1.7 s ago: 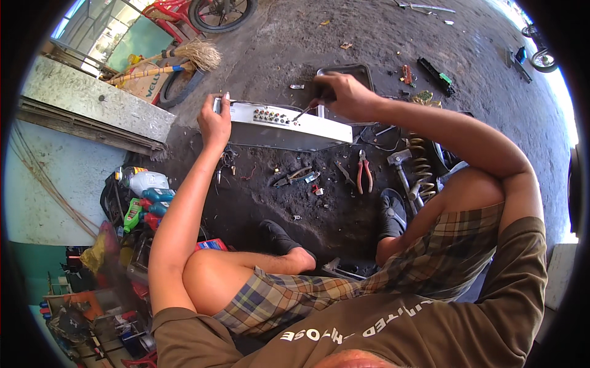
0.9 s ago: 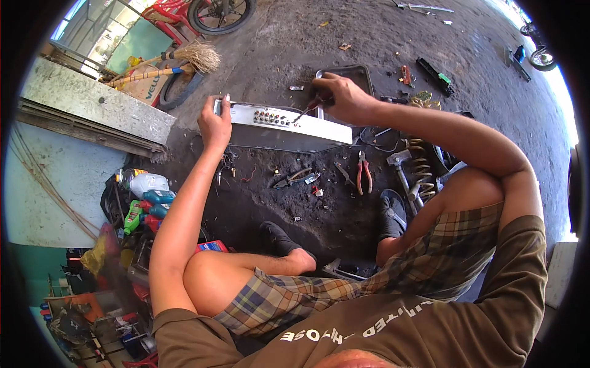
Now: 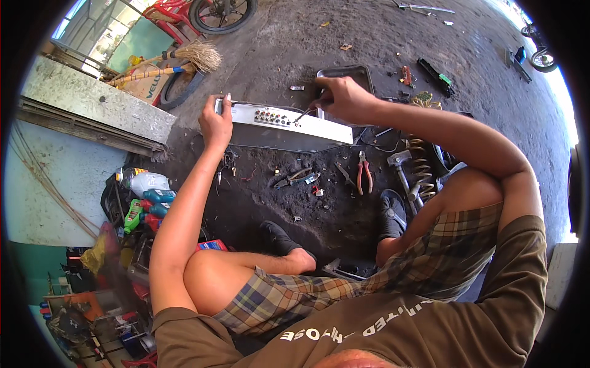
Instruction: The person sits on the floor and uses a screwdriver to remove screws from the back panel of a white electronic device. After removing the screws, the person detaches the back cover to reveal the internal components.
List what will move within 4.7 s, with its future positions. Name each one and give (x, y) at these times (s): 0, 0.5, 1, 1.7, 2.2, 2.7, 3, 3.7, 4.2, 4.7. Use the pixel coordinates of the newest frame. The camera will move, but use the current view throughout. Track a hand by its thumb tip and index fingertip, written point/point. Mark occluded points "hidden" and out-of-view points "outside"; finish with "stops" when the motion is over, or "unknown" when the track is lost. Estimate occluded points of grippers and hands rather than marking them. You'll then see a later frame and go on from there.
red-handled screwdriver: (314, 105) (315, 108) (317, 107) hidden hidden hidden hidden (384, 104) (387, 148) (319, 123)
left hand: (228, 96)/(224, 100) (228, 96)/(223, 100) (235, 92)/(229, 96) (244, 87)/(238, 91) (236, 94)/(231, 97) (236, 93)/(231, 97) (237, 94)/(232, 98) (234, 95)/(229, 99) (227, 101)/(222, 106) (225, 103)/(221, 106)
right hand: (318, 106)/(317, 94) (314, 106)/(321, 96) (326, 103)/(332, 103) (316, 118)/(316, 117) (307, 126)/(303, 118) (301, 125)/(300, 115) (304, 126)/(302, 117) (343, 81)/(351, 79) (368, 144)/(374, 148) (321, 129)/(323, 130)

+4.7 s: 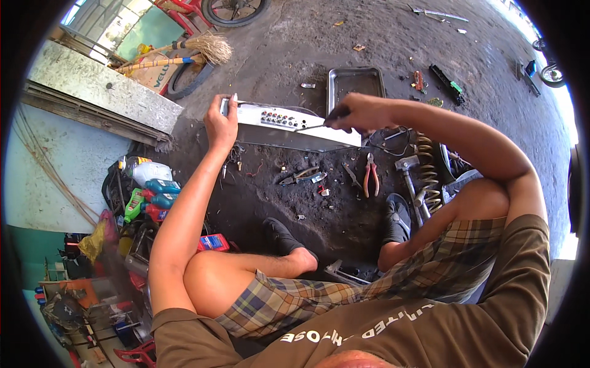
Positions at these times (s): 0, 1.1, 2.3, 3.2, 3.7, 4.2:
red-handled screwdriver: (330, 123) (331, 118) (331, 119) (326, 117) (327, 112) (322, 110)
right hand: (333, 130)/(334, 130) (331, 122)/(334, 116) (332, 123)/(334, 120) (324, 114)/(328, 124) (329, 112)/(337, 103) (321, 109)/(321, 97)

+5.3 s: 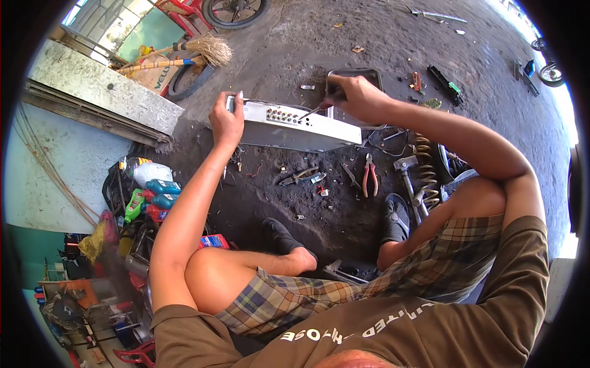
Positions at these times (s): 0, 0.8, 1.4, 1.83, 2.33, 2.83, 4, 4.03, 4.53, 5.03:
red-handled screwdriver: (323, 107) (321, 105) (322, 103) (323, 106) (322, 106) (321, 106) (314, 113) (315, 113) (334, 121) (351, 129)
right hand: (329, 104)/(325, 89) (330, 99)/(327, 93) (328, 103)/(325, 92) (326, 105)/(330, 92) (328, 105)/(329, 96) (328, 104)/(326, 93) (334, 109)/(331, 110) (335, 110)/(330, 111) (324, 115)/(319, 114) (313, 112)/(313, 110)

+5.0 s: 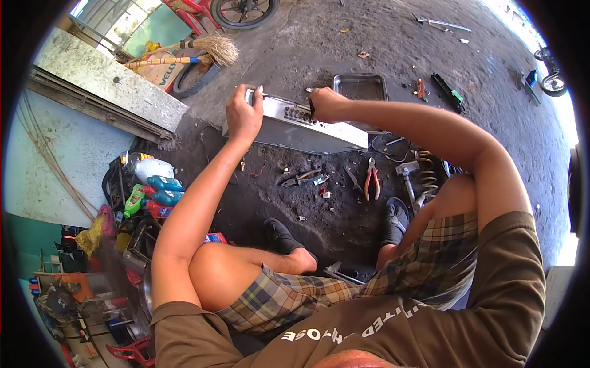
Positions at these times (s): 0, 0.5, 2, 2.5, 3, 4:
red-handled screwdriver: (355, 133) (370, 141) (338, 122) (336, 118) (325, 114) (327, 108)
right hand: (319, 115)/(318, 113) (342, 134)/(348, 139) (340, 127)/(339, 120) (342, 126)/(346, 121) (338, 117)/(335, 108) (334, 104)/(334, 91)

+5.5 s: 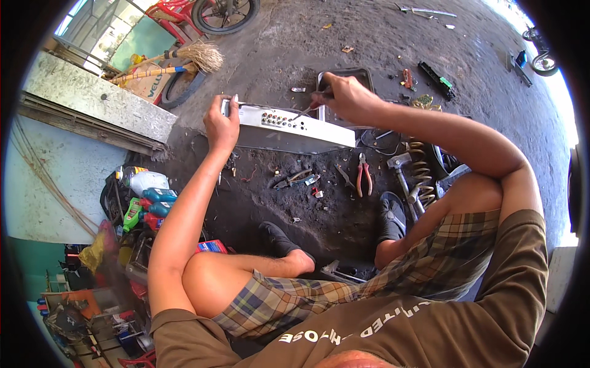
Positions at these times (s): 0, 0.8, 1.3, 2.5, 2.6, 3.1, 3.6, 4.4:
red-handled screwdriver: (314, 105) (316, 106) (314, 107) (317, 105) (316, 107) (343, 113) hidden hidden
right hand: (315, 105)/(319, 91) (318, 105)/(321, 94) (318, 104)/(318, 90) (316, 103)/(318, 95) (319, 105)/(324, 101) (319, 117)/(329, 116) (302, 118)/(295, 117) (306, 123)/(296, 114)

